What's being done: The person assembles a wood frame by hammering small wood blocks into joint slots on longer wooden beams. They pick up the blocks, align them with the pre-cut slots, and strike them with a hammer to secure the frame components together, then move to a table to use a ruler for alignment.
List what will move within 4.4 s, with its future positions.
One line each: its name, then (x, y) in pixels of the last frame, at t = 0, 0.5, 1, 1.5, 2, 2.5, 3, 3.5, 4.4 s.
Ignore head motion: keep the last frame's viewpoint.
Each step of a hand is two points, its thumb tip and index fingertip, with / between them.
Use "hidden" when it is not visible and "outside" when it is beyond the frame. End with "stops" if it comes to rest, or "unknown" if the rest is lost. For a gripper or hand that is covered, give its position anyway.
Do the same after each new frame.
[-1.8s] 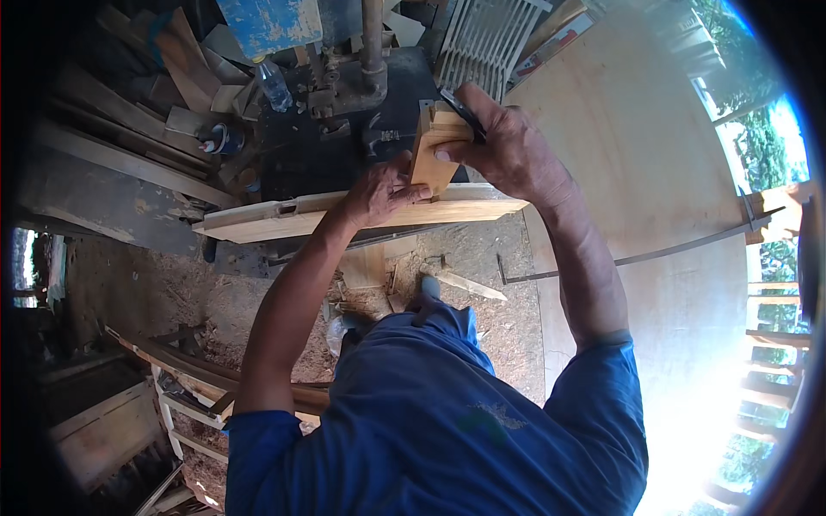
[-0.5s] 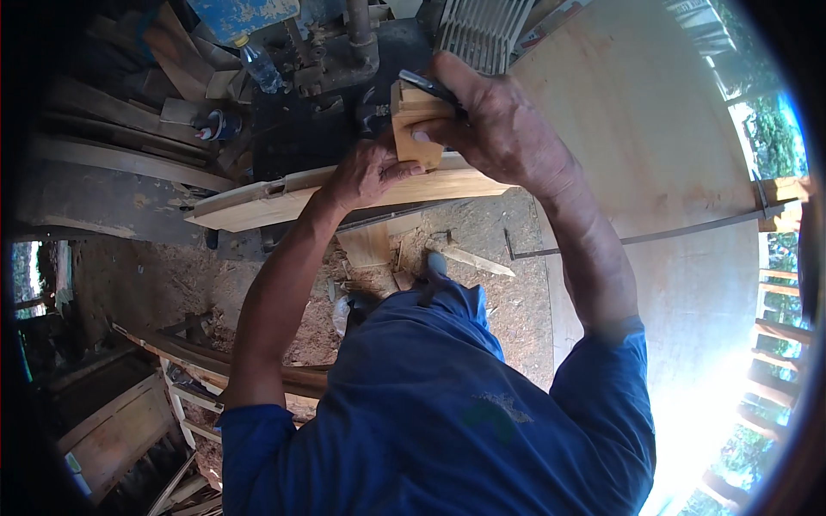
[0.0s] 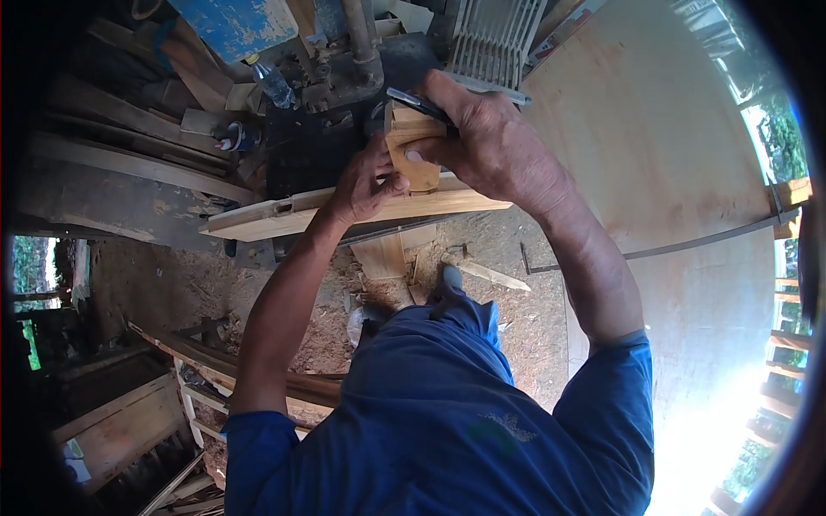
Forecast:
short wood block with tenon: (413, 142) (440, 119) (463, 112) (431, 143) (398, 150) (412, 156) (435, 138) (440, 134) (435, 140)
claw hammer: (377, 126) (377, 126) (377, 126) (377, 126) (428, 113) (481, 90) outside outside (439, 33)
dark marking pen: (418, 104) (556, 57) hidden hidden hidden hidden hidden hidden hidden
left hand: (411, 186)/(407, 134) (457, 154)/(446, 108) (478, 154)/(460, 104) (452, 171)/(433, 136) (439, 173)/(412, 139) (447, 177)/(424, 151) (461, 167)/(446, 134) (465, 165)/(448, 130) (455, 163)/(437, 129)
right hand: (419, 148)/(432, 108) (511, 126)/(512, 36) (777, 349)/(781, 338) (518, 45)/(503, 33) (410, 130)/(414, 122) (498, 114)/(500, 107) (556, 102)/(542, 11) (571, 96)/(581, 2) (544, 124)/(520, 39)

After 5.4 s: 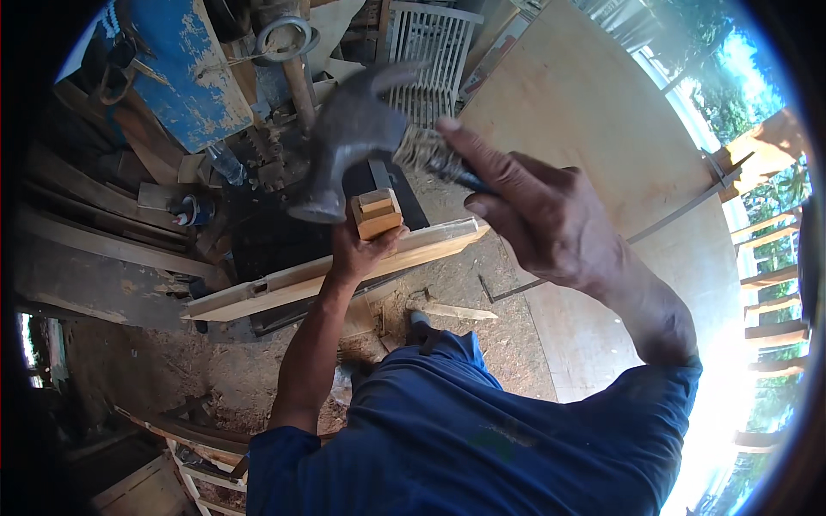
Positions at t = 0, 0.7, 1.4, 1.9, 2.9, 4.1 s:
short wood block with tenon: (377, 214) (383, 217) (405, 201) (405, 237) (405, 491) (260, 506)
pale wooden beam with slots: (333, 275) (333, 275) (308, 278) (327, 308) (444, 477) (299, 498)
claw hammer: (394, 139) (422, 113) (488, 241) (468, 217) (321, 471) (284, 454)
left hand: (401, 227)/(391, 215) (404, 229)/(396, 218) (362, 273)/(351, 234) (329, 321)/(311, 309) (463, 476)/(466, 487) (303, 497)/(311, 504)
right hand: (479, 206)/(454, 121) (476, 219)/(466, 132) (493, 241)/(478, 205) (483, 225)/(470, 203) (333, 471)/(316, 485) (290, 448)/(287, 441)

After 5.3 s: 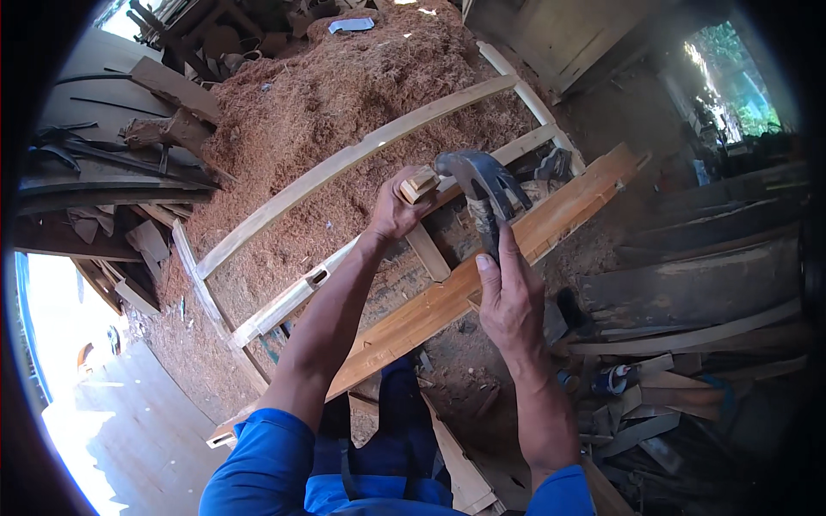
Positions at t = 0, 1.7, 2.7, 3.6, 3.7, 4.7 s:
short wood block with tenon: (417, 187) (379, 176) (378, 205) (402, 195) (413, 189) (416, 190)
pale wooden beam with slots: (354, 254) (390, 226) (370, 239) (346, 254) (354, 247) (373, 237)
claw hammer: (481, 200) (469, 405) (536, 305) (500, 156) (533, 141) (508, 176)
left hand: (438, 199)/(433, 180) (392, 201)/(381, 194) (397, 229)/(388, 215) (437, 210)/(428, 191) (437, 205)/(427, 187) (433, 210)/(425, 186)
right hand: (481, 260)/(503, 214) (464, 403)/(467, 401) (530, 335)/(536, 323) (503, 217)/(499, 177) (510, 213)/(507, 171) (525, 211)/(526, 180)

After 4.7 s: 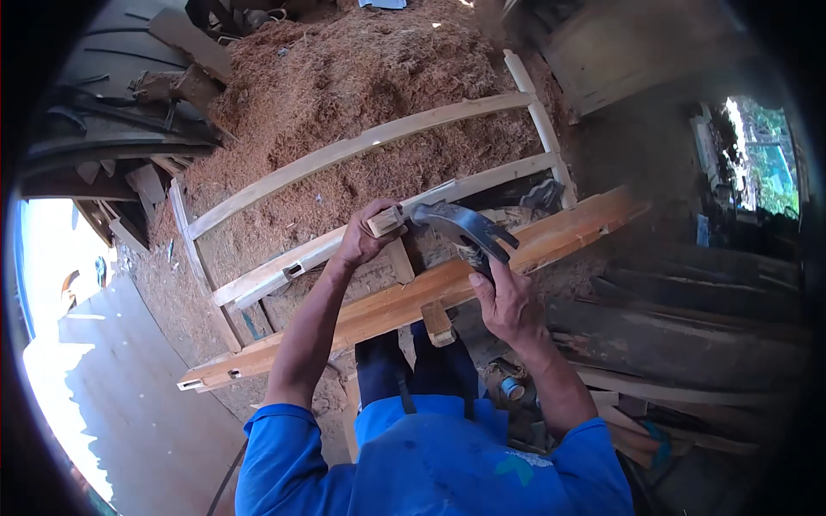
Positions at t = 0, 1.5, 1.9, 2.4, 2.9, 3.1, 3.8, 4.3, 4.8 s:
short wood block with tenon: (386, 222) (358, 218) (373, 224) (382, 227) (385, 221) (382, 232) (383, 234) (394, 227) (392, 229)
pale wooden beam with slots: (343, 248) (386, 216) (384, 227) (352, 230) (354, 233) (354, 237) (325, 258) (325, 261) (337, 256)
claw hammer: (467, 237) (491, 363) (489, 252) (493, 224) (437, 223) (481, 198) (447, 216) (476, 230) (453, 235)
left hand: (403, 234)/(401, 209) (369, 226)/(347, 201) (393, 235)/(377, 208) (408, 242)/(383, 210) (403, 238)/(377, 209) (407, 246)/(378, 219) (413, 241)/(379, 222) (419, 244)/(391, 215) (416, 244)/(389, 220)
right hand: (473, 274)/(483, 245) (475, 380)/(484, 374) (483, 287)/(493, 258) (457, 250)/(466, 224) (453, 248)/(459, 226) (461, 243)/(472, 216) (459, 247)/(464, 227) (465, 253)/(472, 230) (475, 263)/(479, 243)

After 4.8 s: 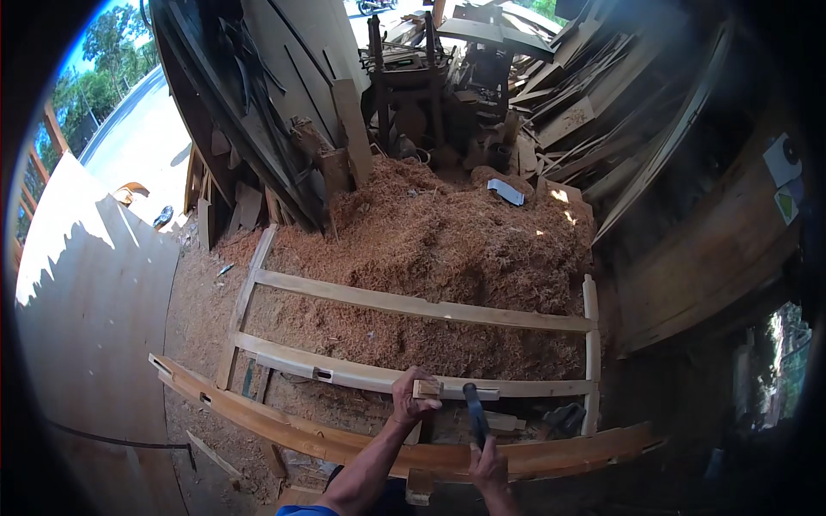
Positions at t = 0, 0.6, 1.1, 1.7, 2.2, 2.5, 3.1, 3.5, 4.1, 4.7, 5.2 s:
short wood block with tenon: (427, 388) (417, 384) (423, 382) (456, 381) (414, 403) (430, 412) (449, 410) (442, 381) stops
pale wooden beam with slots: (372, 383) (376, 383) (381, 382) (363, 373) (378, 376) (410, 374) (381, 376) (391, 375) stops
claw hammer: (476, 415) (508, 402) (485, 428) (471, 426) stops
left hand: (442, 409)/(428, 381) (439, 404)/(423, 375) (441, 402)/(422, 374) (399, 356)/(389, 370) (387, 357)/(378, 372) (393, 355)/(382, 369) (407, 354)/(395, 366) (435, 400)/(447, 364) (456, 401)/(409, 354) outside outside
right hand: (483, 448)/(494, 433) (488, 447)/(500, 438) (500, 444)/(512, 436) (451, 403)/(466, 354) (410, 404)/(408, 395) (425, 407)/(427, 396) (478, 433)/(482, 404) (493, 440)/(493, 428) (540, 469)/(534, 464) outside (479, 507)/(479, 504)

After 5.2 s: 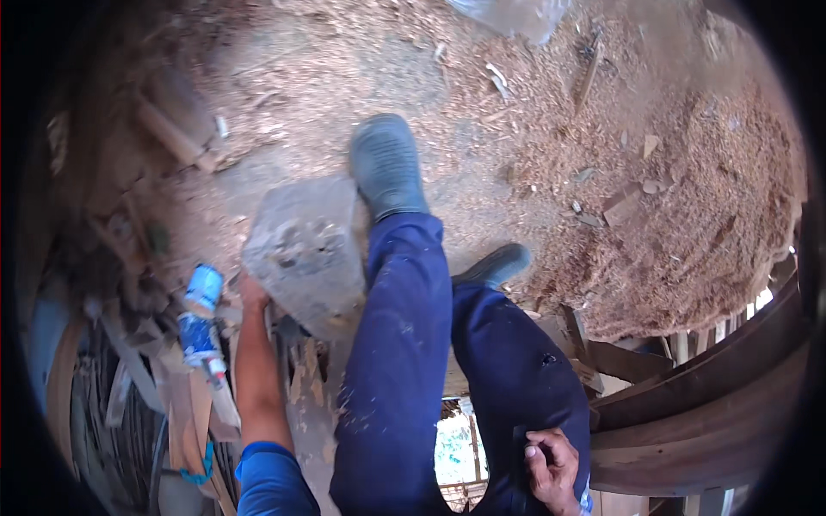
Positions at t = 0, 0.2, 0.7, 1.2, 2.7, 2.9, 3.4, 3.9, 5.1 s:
heavy club hammer: hidden hidden (241, 386) hidden (715, 456) (720, 467) (717, 489) (708, 497) (717, 486)
left hand: (266, 276)/(259, 263) (254, 285)/(244, 270) (263, 412)/(243, 393) unknown
right hand: (530, 446)/(531, 437) (525, 449)/(527, 438) outside/(468, 515) unknown

